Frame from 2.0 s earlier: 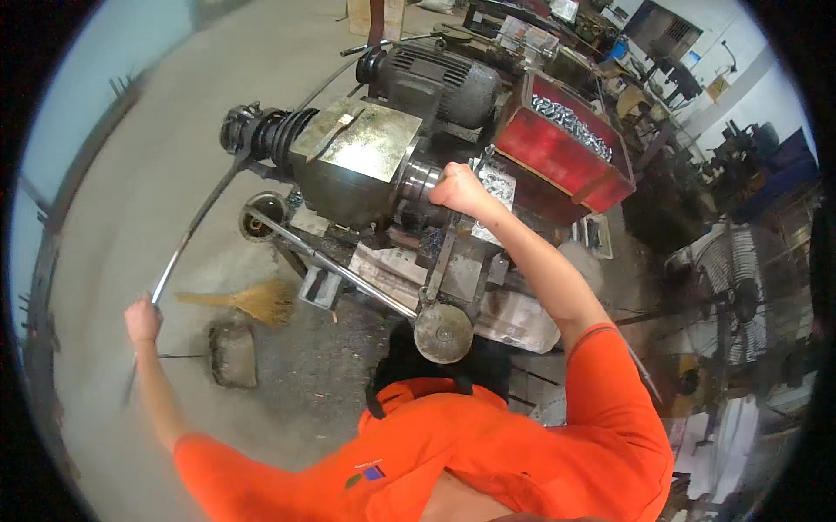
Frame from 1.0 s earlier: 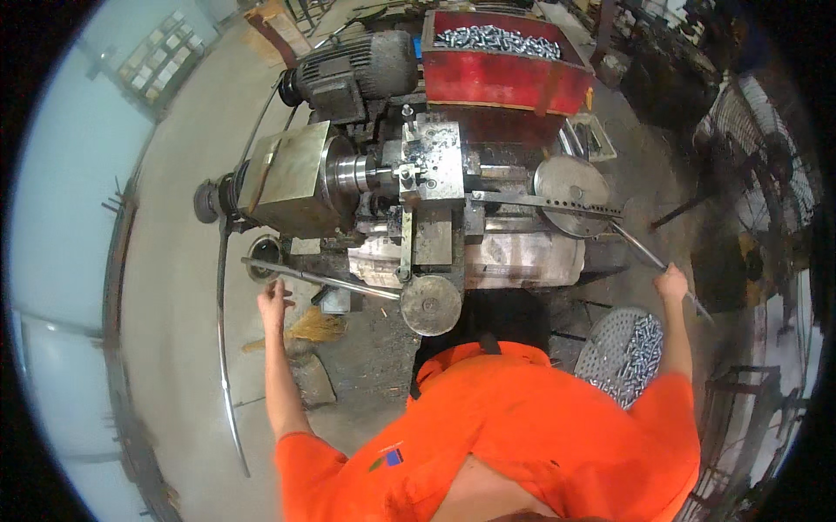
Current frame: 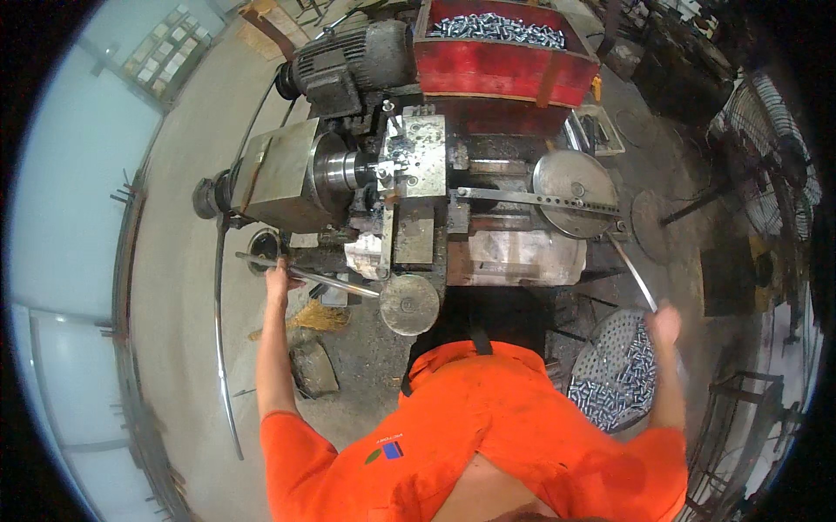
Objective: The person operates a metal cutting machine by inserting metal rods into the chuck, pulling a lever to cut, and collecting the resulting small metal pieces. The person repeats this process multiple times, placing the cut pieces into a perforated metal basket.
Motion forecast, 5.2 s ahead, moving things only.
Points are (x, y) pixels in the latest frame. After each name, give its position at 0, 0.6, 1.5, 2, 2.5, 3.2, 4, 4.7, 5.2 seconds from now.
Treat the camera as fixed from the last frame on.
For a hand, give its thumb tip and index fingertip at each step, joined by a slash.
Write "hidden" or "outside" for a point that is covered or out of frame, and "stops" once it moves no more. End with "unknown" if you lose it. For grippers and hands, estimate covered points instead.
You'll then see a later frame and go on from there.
long curved steel lever: (218, 313) (218, 313) (218, 313) (213, 328) (242, 319) (237, 337) stops
steel feed lever on large disc: (645, 294) (666, 270) stops
small shiny metal piece: (381, 167) (381, 167) (380, 162) (379, 159) (390, 160) (421, 272) (431, 269) (527, 60) hidden
left hand: (281, 253)/(290, 267) (336, 288)/(323, 292) (215, 321)/(206, 316) (222, 347)/(220, 359) (266, 356)/(256, 359) (394, 269)/(413, 283) (405, 267)/(422, 287) (367, 276)/(372, 265) (339, 258)/(337, 251)
right hand: (650, 316)/(660, 302) (573, 314)/(577, 296) (387, 209)/(346, 181) (368, 181)/(371, 172) (380, 184)/(380, 171) (431, 317)/(406, 295) (426, 305)/(413, 289) (528, 91)/(515, 65) (610, 310)/(610, 290)

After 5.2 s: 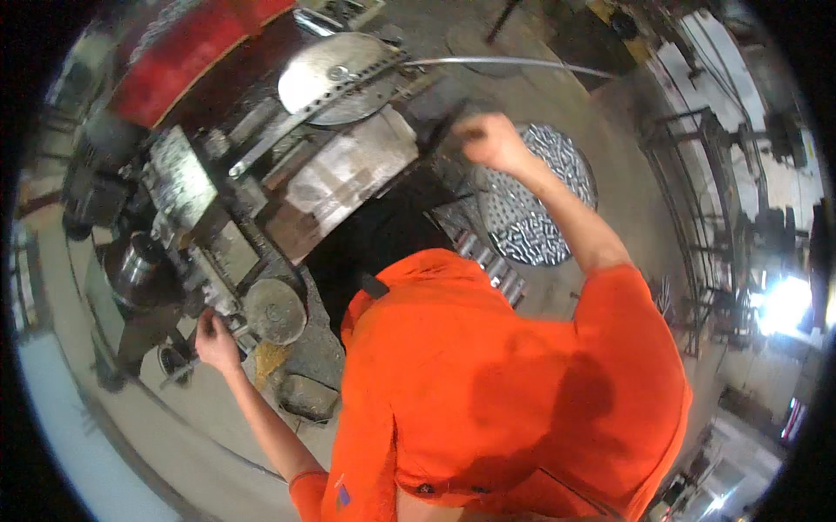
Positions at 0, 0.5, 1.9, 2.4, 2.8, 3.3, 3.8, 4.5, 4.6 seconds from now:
long curved steel lever: (141, 462) (141, 462) (141, 462) (141, 462) (215, 457) (199, 456) (196, 448) stops
steel feed lever on large disc: (512, 60) (512, 60) (512, 60) (512, 60) (512, 60) (512, 60) (512, 60) (504, 96) (489, 127)
sliding steel tool block: (180, 180) (180, 180) (180, 180) (180, 180) (180, 180) (180, 180) (180, 180) (170, 188) (163, 200)
small shiny metal piece: hidden (514, 219) (271, 259) (170, 216) (167, 216) (173, 200) (170, 222) stops
left hand: (214, 318)/(209, 312) (208, 317)/(203, 312) (249, 283)/(272, 294) (173, 386)/(168, 373) (270, 452)/(256, 457) (229, 477)/(226, 476) (252, 337)/(240, 342) (177, 357)/(192, 354) (184, 358)/(190, 356)
right hand: (471, 149)/(457, 131) (515, 238)/(515, 233) (298, 284)/(268, 292) (180, 238)/(171, 230) (169, 232)/(167, 229) (171, 226)/(172, 221) (253, 176)/(225, 171) (525, 114)/(525, 95) (516, 154)/(516, 133)

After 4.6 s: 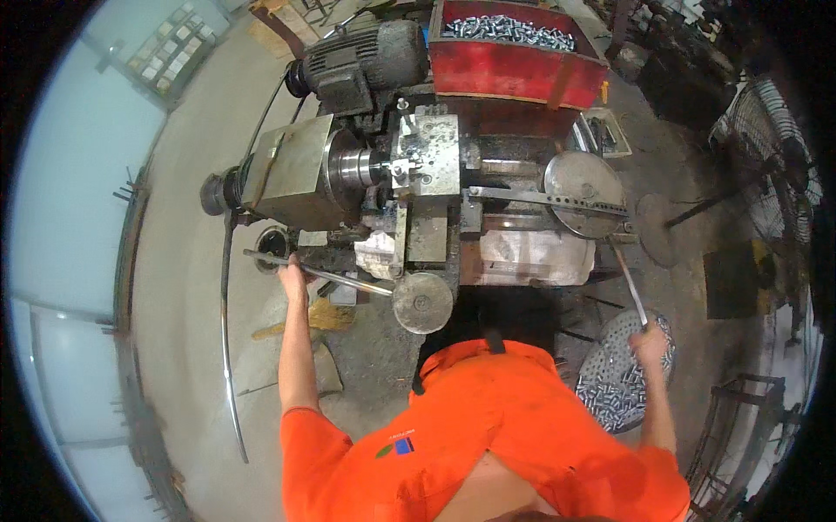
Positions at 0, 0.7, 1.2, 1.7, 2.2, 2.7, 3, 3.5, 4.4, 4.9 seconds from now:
long curved steel lever: (225, 313) (225, 313) (225, 313) (225, 313) (225, 313) (235, 305) (256, 298) (242, 294) (236, 293) (251, 323)
steel feed lever on large disc: (637, 303) (607, 306) (687, 257) (688, 264) stops
small shiny metal piece: (391, 165) (391, 165) (391, 165) (391, 165) (391, 165) (373, 167) (393, 161) (604, 101) hidden hidden
small shiny metal piece: hidden hidden hidden hidden hidden hidden hidden hidden (590, 369) (462, 247)
left hand: (293, 252)/(296, 255) (296, 248)/(298, 254) (290, 253)/(301, 258) (358, 280)/(349, 290) (317, 291)/(309, 286) (241, 333)/(239, 347) (273, 340)/(264, 349) (256, 322)/(250, 313) (253, 320)/(240, 312) (438, 261)/(455, 284)
right hand: (638, 335)/(648, 321) (596, 353)/(599, 339) (667, 258)/(686, 231) (578, 318)/(583, 298) (510, 196)/(499, 171) (383, 187)/(382, 176) (403, 173)/(405, 162) (605, 142)/(598, 112) (591, 376)/(592, 373) (467, 296)/(452, 279)

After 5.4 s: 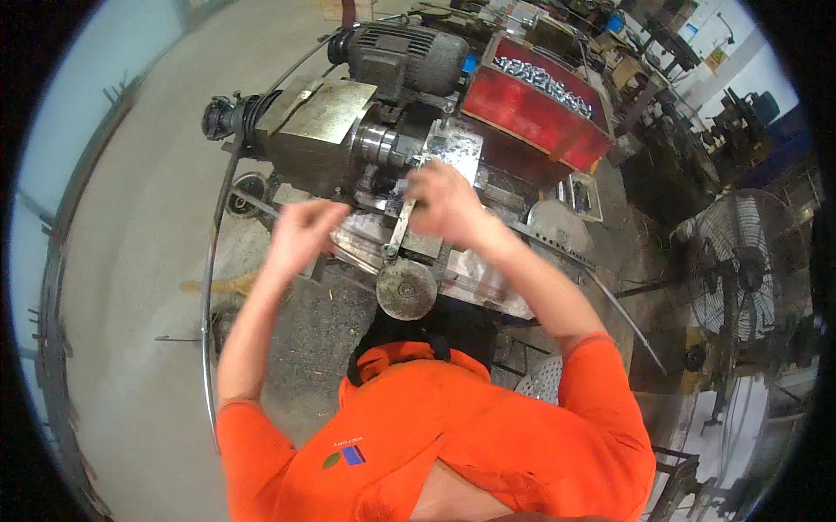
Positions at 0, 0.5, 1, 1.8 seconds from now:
long curved steel lever: (209, 264) (208, 262) (168, 246) (173, 238)
small shiny metal piece: (409, 188) (400, 151) (438, 158) (389, 162)
left hand: (342, 209)/(344, 217) (216, 320)/(200, 309) (148, 280)/(147, 279) (278, 260)/(276, 247)
right hand: (415, 216)/(414, 200) (400, 165)/(395, 159) (412, 165)/(409, 160) (582, 283)/(585, 262)

